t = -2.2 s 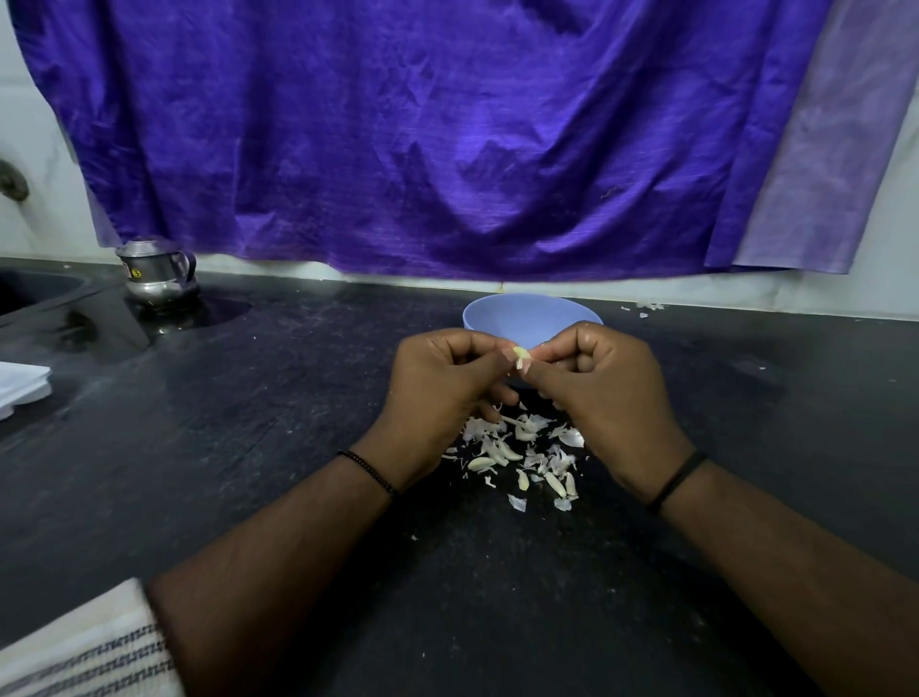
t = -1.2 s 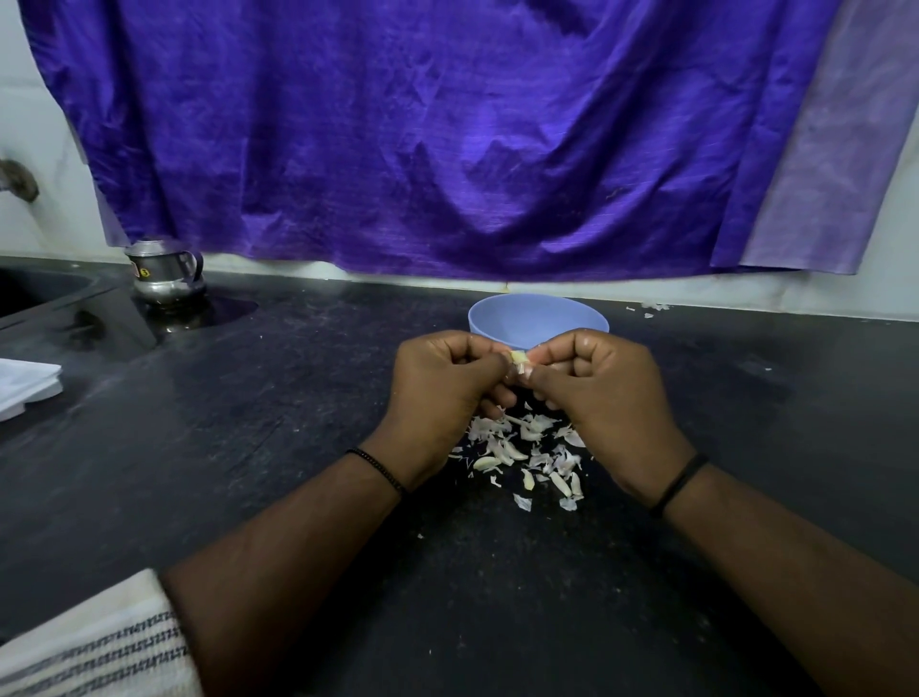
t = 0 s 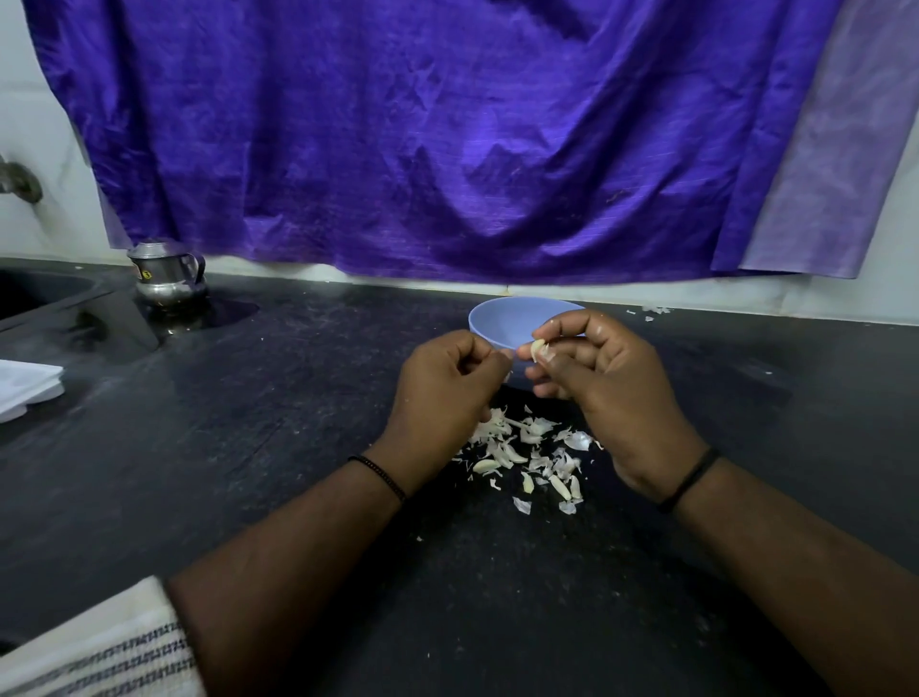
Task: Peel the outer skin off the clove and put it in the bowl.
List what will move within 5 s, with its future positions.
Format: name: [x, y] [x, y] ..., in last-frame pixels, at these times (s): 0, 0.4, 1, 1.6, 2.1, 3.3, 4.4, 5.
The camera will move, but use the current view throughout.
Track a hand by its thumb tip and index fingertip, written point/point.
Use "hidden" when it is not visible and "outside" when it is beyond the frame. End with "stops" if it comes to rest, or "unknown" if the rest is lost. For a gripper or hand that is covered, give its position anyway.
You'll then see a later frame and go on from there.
left hand: [498, 352]/[493, 377] [527, 359]/[525, 355] [514, 360]/[517, 356] [514, 359]/[520, 355] [511, 354]/[516, 358] [520, 363]/[530, 367] [526, 358]/[522, 367] [516, 349]/[511, 353]
right hand: [538, 353]/[540, 340] [538, 351]/[539, 344] [531, 362]/[533, 352] [527, 364]/[529, 355] [527, 356]/[522, 353] [525, 364]/[526, 356] [541, 367]/[525, 357] [532, 361]/[528, 350]

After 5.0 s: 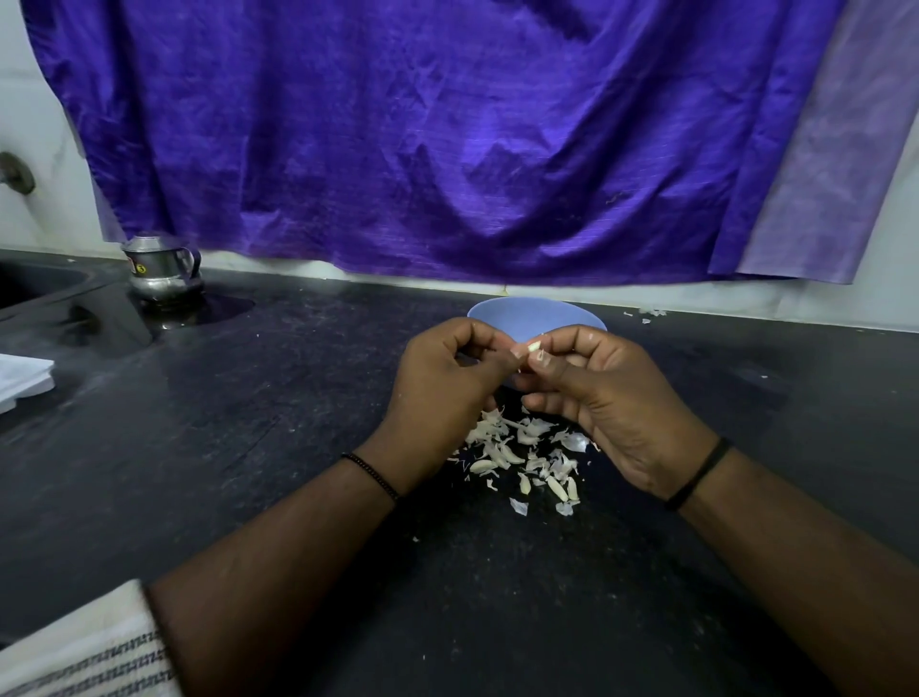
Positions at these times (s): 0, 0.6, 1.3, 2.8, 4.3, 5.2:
small garlic clove: [534, 348] [529, 369] [522, 374] [529, 376] [531, 365] [526, 362]
left hand: [515, 349]/[510, 353] [511, 363]/[513, 370] [506, 371]/[507, 382] [510, 373]/[512, 379] [509, 355]/[507, 366] [507, 352]/[508, 362]
right hand: [531, 361]/[527, 349] [524, 371]/[530, 364] [518, 379]/[524, 368] [526, 381]/[530, 373] [527, 369]/[523, 358] [523, 368]/[520, 355]

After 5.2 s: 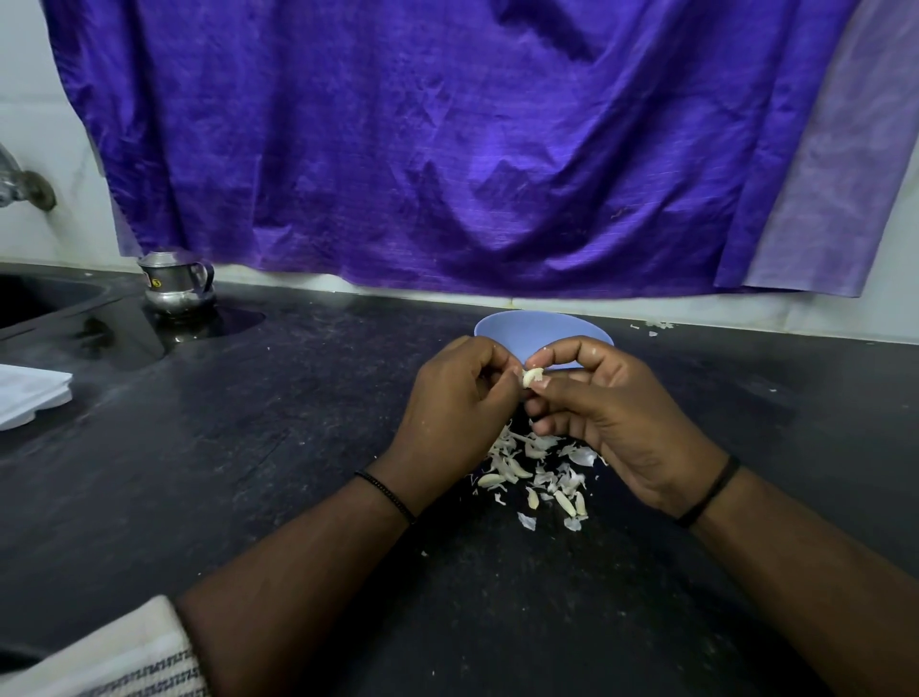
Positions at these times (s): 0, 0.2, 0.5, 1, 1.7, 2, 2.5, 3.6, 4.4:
left hand: [514, 367]/[515, 377] [512, 368]/[508, 380] [494, 368]/[493, 381] [533, 381]/[527, 366] [523, 379]/[532, 373] [526, 378]/[533, 378] [518, 374]/[521, 383] [522, 379]/[518, 386] [523, 371]/[519, 386]

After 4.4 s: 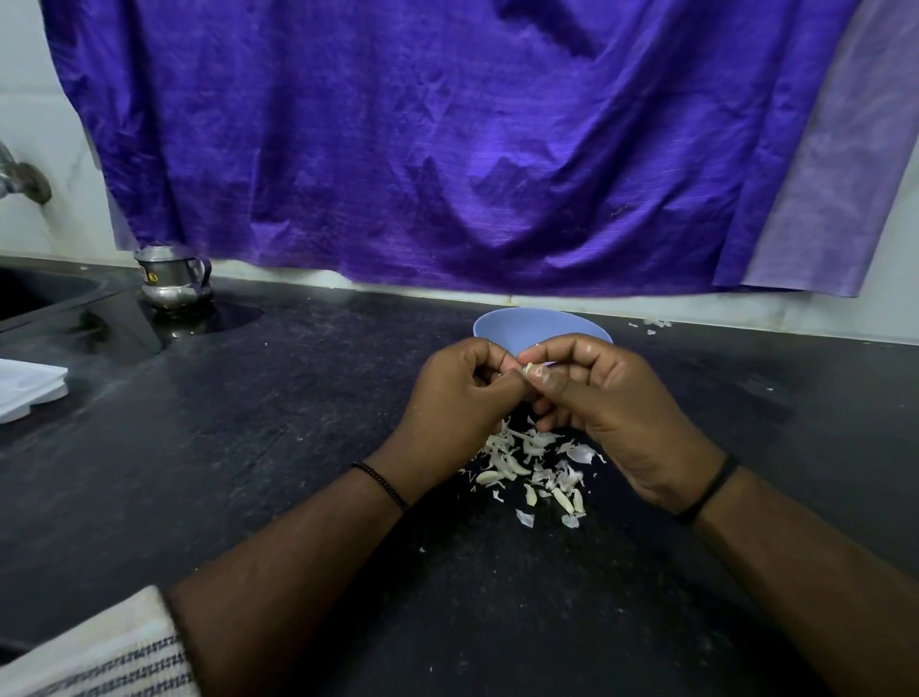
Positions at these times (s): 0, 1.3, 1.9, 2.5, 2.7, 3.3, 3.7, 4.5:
small garlic clove: [530, 369] [536, 368] [531, 376] [528, 390] [526, 391] [526, 380] stops
left hand: [522, 368]/[518, 383] [514, 367]/[517, 378] [518, 373]/[521, 384] [524, 387]/[521, 394] [522, 389]/[521, 394] [520, 377]/[519, 384] [514, 371]/[515, 380] [512, 372]/[516, 383]
right hand: [529, 374]/[520, 365] [534, 375]/[526, 362] [530, 390]/[531, 372] [522, 397]/[523, 388] [520, 401]/[519, 390] [524, 385]/[520, 373] [535, 382]/[518, 365] [534, 380]/[515, 364]

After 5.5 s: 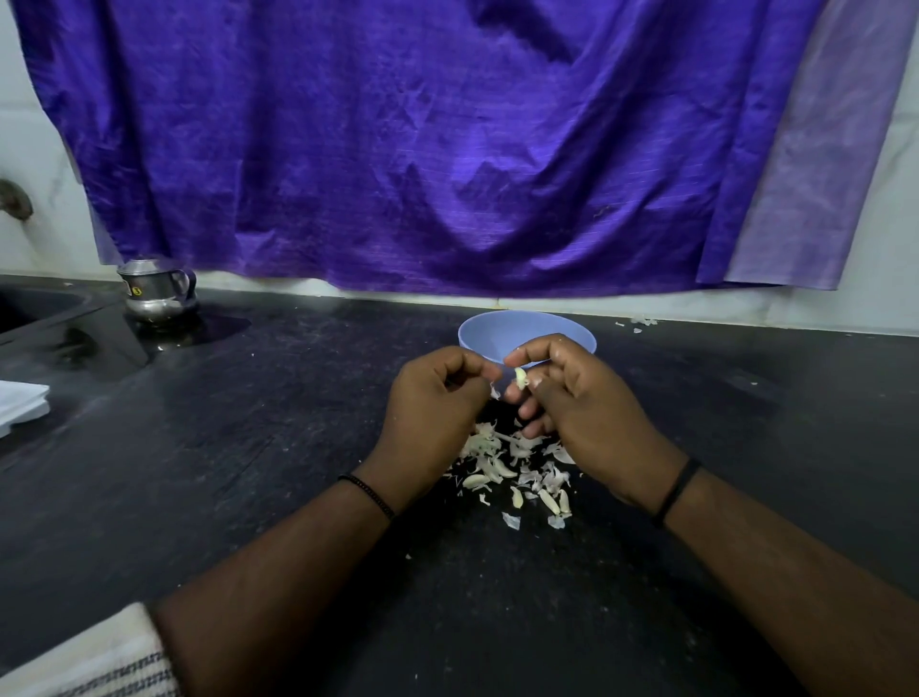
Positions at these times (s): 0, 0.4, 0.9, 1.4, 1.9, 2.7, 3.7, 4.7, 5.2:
small garlic clove: [520, 378] [516, 383] [527, 367] [537, 469] [537, 469] [537, 469] [537, 420] [532, 393] [518, 389]
left hand: [477, 378]/[499, 378] [493, 370]/[504, 380] [511, 365]/[522, 363] [484, 375]/[491, 390] [501, 414]/[511, 411] [516, 400]/[499, 430] [511, 387]/[510, 396] [517, 389]/[513, 399] [505, 392]/[513, 386]
right hand: [532, 374]/[506, 365] [516, 382]/[517, 374] [529, 357]/[529, 380] [537, 368]/[532, 373] [554, 450]/[560, 452] [531, 458]/[535, 451] [531, 416]/[524, 418] [533, 398]/[526, 384] [523, 395]/[513, 374]

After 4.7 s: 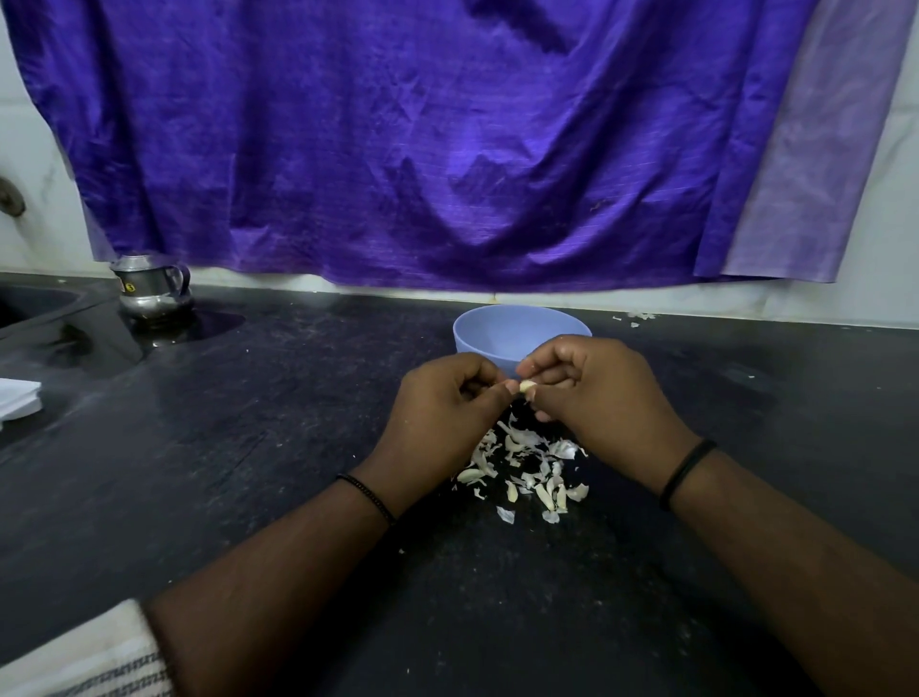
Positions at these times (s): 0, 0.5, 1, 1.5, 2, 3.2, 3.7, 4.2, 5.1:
small garlic clove: [527, 387] [513, 383] [513, 383] [507, 374] [499, 360] [514, 372] [507, 366] [507, 365] [539, 336]
left hand: [511, 383]/[508, 393] [500, 386]/[507, 380] [510, 387]/[515, 388] [502, 372]/[503, 388] [492, 361]/[491, 390] [496, 371]/[486, 370] [506, 370]/[506, 370] [496, 370]/[496, 389] [480, 359]/[488, 367]
right hand: [528, 392]/[520, 378] [518, 389]/[508, 367] [511, 383]/[520, 389] [504, 371]/[521, 382] [526, 403]/[518, 386] [517, 362]/[516, 377] [521, 364]/[511, 384] [505, 374]/[502, 360] [544, 307]/[537, 314]

